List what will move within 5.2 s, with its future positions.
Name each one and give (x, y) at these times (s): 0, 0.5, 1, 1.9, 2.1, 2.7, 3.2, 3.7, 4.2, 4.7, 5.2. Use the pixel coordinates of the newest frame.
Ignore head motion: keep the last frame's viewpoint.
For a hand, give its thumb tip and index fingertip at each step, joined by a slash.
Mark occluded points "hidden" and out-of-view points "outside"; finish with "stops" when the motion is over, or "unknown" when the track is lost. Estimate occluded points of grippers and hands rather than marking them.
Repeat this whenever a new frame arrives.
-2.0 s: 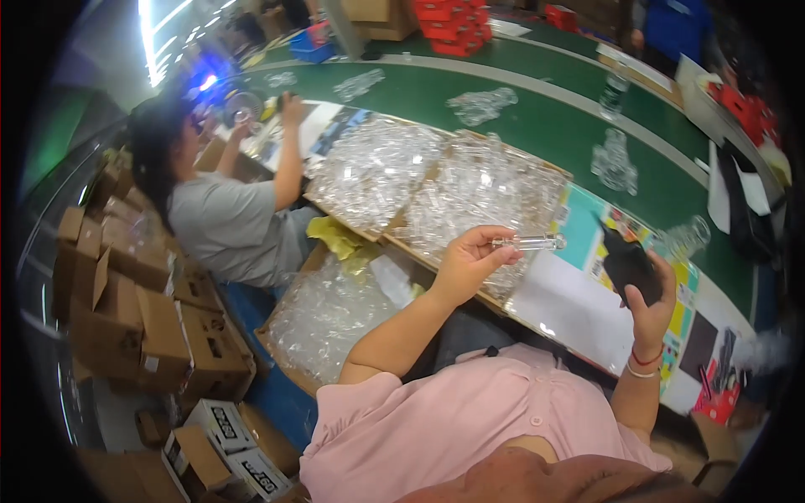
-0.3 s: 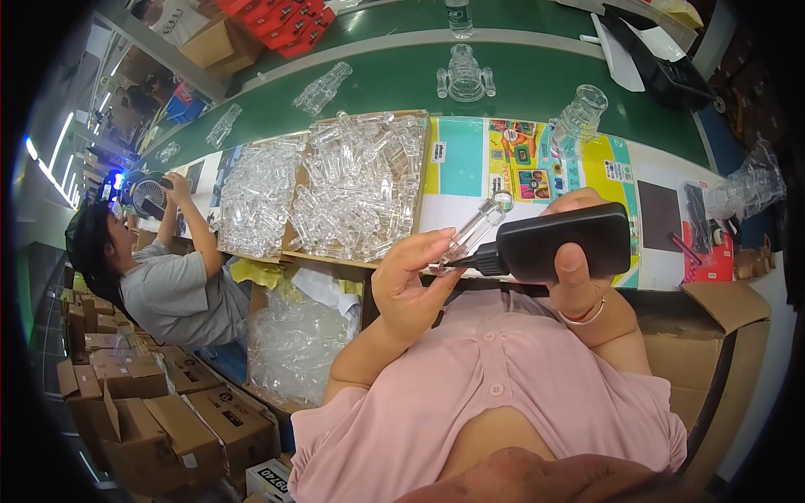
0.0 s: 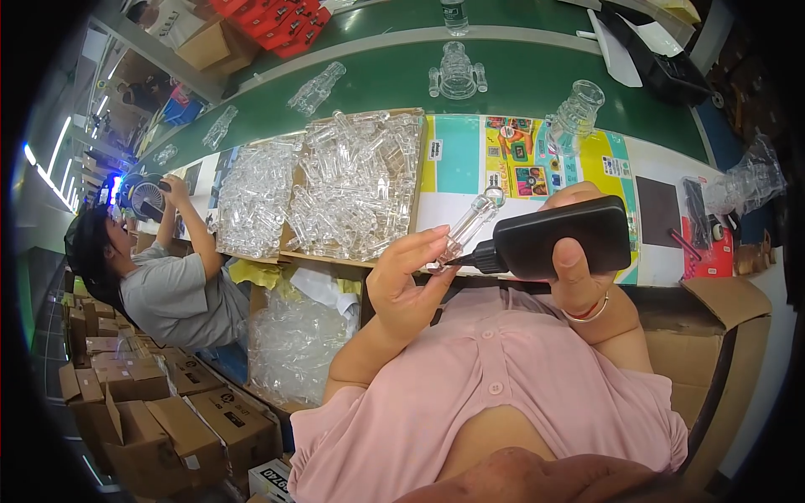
black glue bottle: (553, 239) (539, 313) (554, 304) (533, 313) (565, 224) (582, 183) (583, 183) (578, 221) (568, 279) (574, 237) (552, 304)
small clear plastic arm piece: (469, 225) (462, 238) (470, 265) (455, 237) (461, 227) (459, 192) (457, 174) stops
small clear plastic arm piece: hidden hidden hidden hidden hidden hidden (414, 164) (481, 229) (486, 228) (488, 230) (471, 228)
left hand: (454, 268)/(439, 245) (448, 266)/(441, 234) (464, 287)/(450, 245) (449, 262)/(433, 238) (462, 242)/(452, 220) (458, 153)/(446, 134) (416, 175)/(407, 154) (469, 264)/(447, 237) (471, 269)/(451, 241) (473, 274)/(455, 249) (461, 263)/(452, 241)
right hand: (557, 245)/(558, 206) (522, 339)/(557, 303) (547, 334)/(585, 291) (539, 323)/(555, 312) (580, 221)/(575, 194) (600, 170)/(590, 171) (606, 168)/(592, 166) (603, 227)/(578, 187) (552, 301)/(585, 247) (584, 249)/(576, 199) (533, 327)/(563, 289)

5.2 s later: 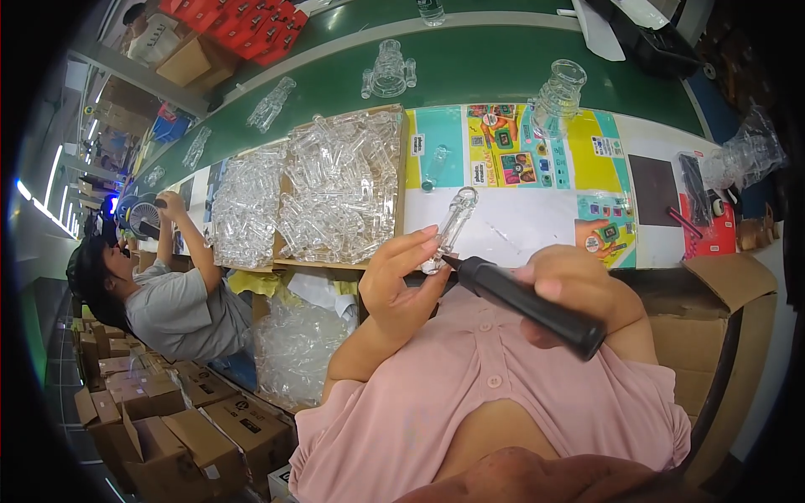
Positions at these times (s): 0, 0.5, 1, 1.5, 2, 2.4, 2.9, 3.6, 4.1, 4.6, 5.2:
black glue bottle: (531, 307) (543, 305) (542, 317) (520, 337) (564, 214) (509, 136) (507, 146) stops
small clear plastic arm piece: (452, 226) (474, 252) (479, 255) (466, 233) (433, 209) (456, 226) (515, 199) (639, 168) (590, 183) (544, 204) (532, 247)
large clear plastic figure body: (557, 97) (557, 97) (557, 97) (557, 97) (557, 97) (557, 97) (557, 97) (567, 102) (501, 171) (478, 191) (463, 242)
left hand: (445, 262)/(431, 242) (450, 282)/(436, 242) (452, 283)/(437, 240) (446, 270)/(425, 240) (433, 239)/(423, 223) (447, 234)/(434, 206) (507, 196)/(502, 172) (574, 132)/(553, 92) (506, 226)/(460, 150) (498, 253)/(447, 169) (472, 297)/(419, 209)
right hand: (516, 328)/(540, 292) (531, 338)/(560, 291) (533, 342)/(566, 302) (510, 350)/(541, 343) (577, 222)/(581, 166) (520, 144)/(535, 130) (535, 189)/(522, 169) (652, 167)/(642, 161) (610, 174)/(584, 135) (548, 220)/(548, 174) (568, 222)/(509, 168)

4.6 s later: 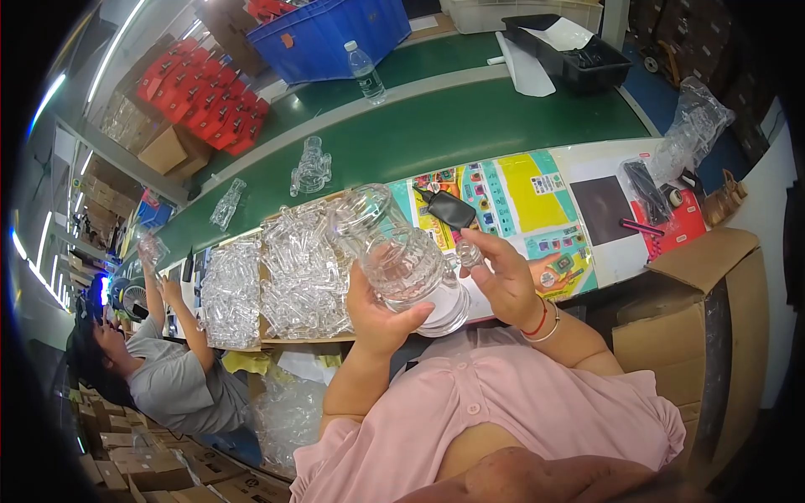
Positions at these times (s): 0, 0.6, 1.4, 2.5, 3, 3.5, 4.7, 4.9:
small clear plastic arm piece: (469, 257) (453, 297) hidden hidden hidden (435, 301) hidden hidden
large clear plastic figure body: (400, 260) (399, 305) (391, 298) (422, 297) (428, 269) (361, 300) (442, 364) (418, 333)
left hand: (430, 308)/(381, 246) (423, 349)/(364, 283) (388, 333)/(387, 267) (425, 328)/(414, 277) (430, 307)/(419, 264) (386, 352)/(358, 275) (433, 372)/(418, 345) (429, 374)/(398, 315)
right hand: (475, 270)/(468, 230) (475, 269)/(425, 235) (412, 244)/(385, 251) (479, 221)/(474, 209) (524, 208)/(510, 200) (448, 299)/(423, 275) (456, 319)/(444, 310) (451, 290)/(443, 281)

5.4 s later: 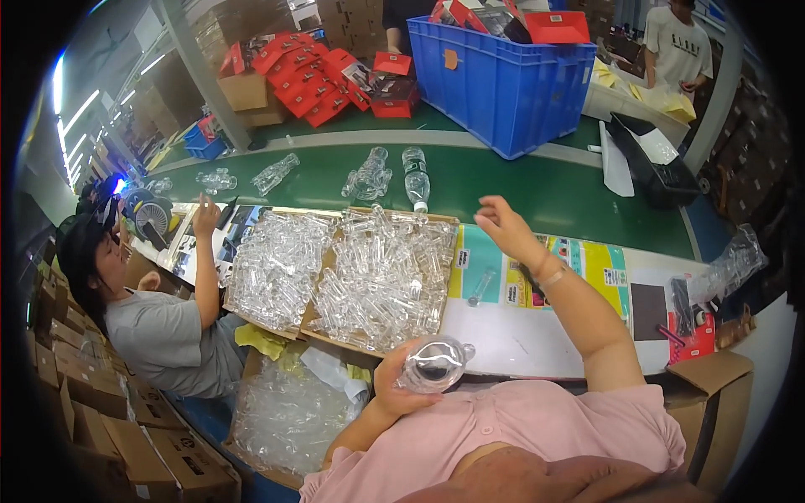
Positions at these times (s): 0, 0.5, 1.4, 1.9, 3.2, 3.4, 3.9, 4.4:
large clear plastic figure body: (433, 365) (384, 355) (433, 352) (485, 354) (501, 359) stops
plastic water bottle with green label: (416, 177) (417, 173) (528, 178) (561, 211) (553, 236) (546, 239) (533, 248) (556, 236)
left hand: (441, 399)/(416, 346) (396, 385)/(369, 339) (442, 385)/(415, 339) (483, 389)/(470, 344) (494, 380)/(487, 347) stops
right hand: (478, 219)/(483, 203) (417, 204)/(435, 178) (561, 197)/(548, 202) (589, 231)/(577, 236) (592, 260)/(569, 255) (586, 264)/(566, 264) (576, 270)/(554, 268) (589, 257)/(568, 255)

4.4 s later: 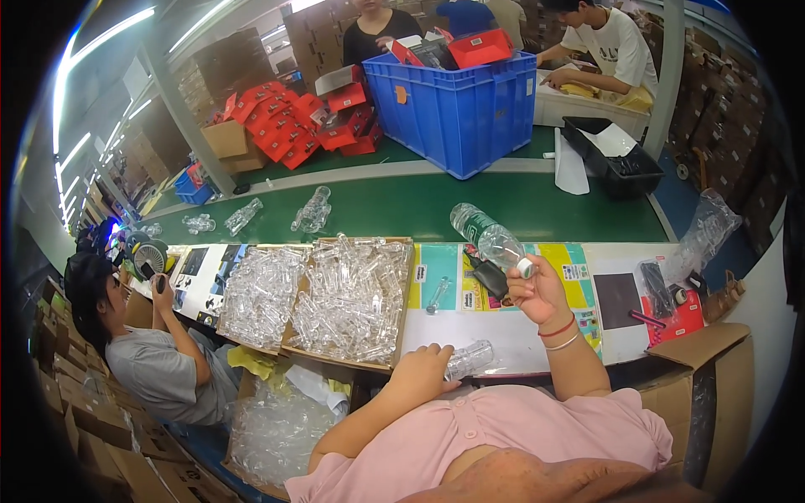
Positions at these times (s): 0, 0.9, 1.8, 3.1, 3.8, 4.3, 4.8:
large clear plastic figure body: (464, 361) (465, 360) (473, 351) (461, 349) (440, 320) (439, 331) (492, 358)
plastic water bottle with green label: (489, 238) (430, 286) (443, 263) hidden hidden hidden hidden
left hand: (457, 382)/(447, 354) (457, 382)/(449, 352) (464, 377)/(457, 347) (454, 369)/(447, 330) (431, 328)/(430, 300) (443, 360)/(424, 311) (481, 378)/(479, 348)
right hand: (532, 253)/(511, 255) (491, 289)/(473, 301) (502, 278)/(479, 286) (520, 377)/(500, 352) (518, 329)/(505, 320) (497, 347)/(492, 332) (555, 306)/(551, 301)

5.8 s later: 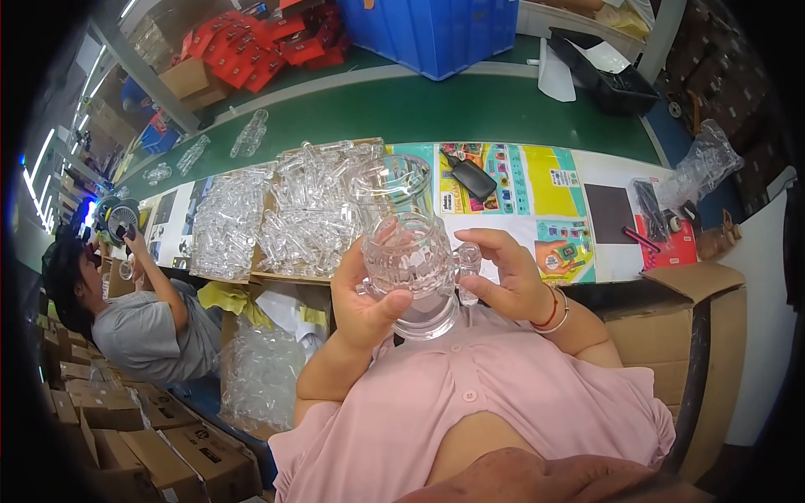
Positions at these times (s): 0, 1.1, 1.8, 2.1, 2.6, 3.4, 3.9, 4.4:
small clear plastic arm piece: (413, 196) (413, 196) (413, 196) (413, 196) (413, 196) (413, 196) (430, 213) (453, 236)
small clear plastic arm piece: (468, 273) (459, 305) (428, 291) (433, 282) (447, 257) (373, 314) (360, 310) (364, 301)
large clear plastic figure body: (406, 249) (416, 264) (462, 253) (450, 227) (383, 244) (361, 273) (348, 267) (364, 249)
left hand: (404, 298)/(388, 222) (395, 301)/(425, 271) (462, 281)/(444, 243) (447, 260)/(431, 219) (394, 310)/(385, 236) (344, 291)/(358, 260) (347, 292)/(336, 259) (361, 276)/(354, 235)
right hand: (465, 283)/(461, 234) (476, 276)/(475, 263) (537, 222)/(533, 219) (537, 222)/(532, 215) (460, 274)/(453, 228) (409, 269)/(397, 242) (412, 194)/(426, 172) (455, 220)/(441, 198)

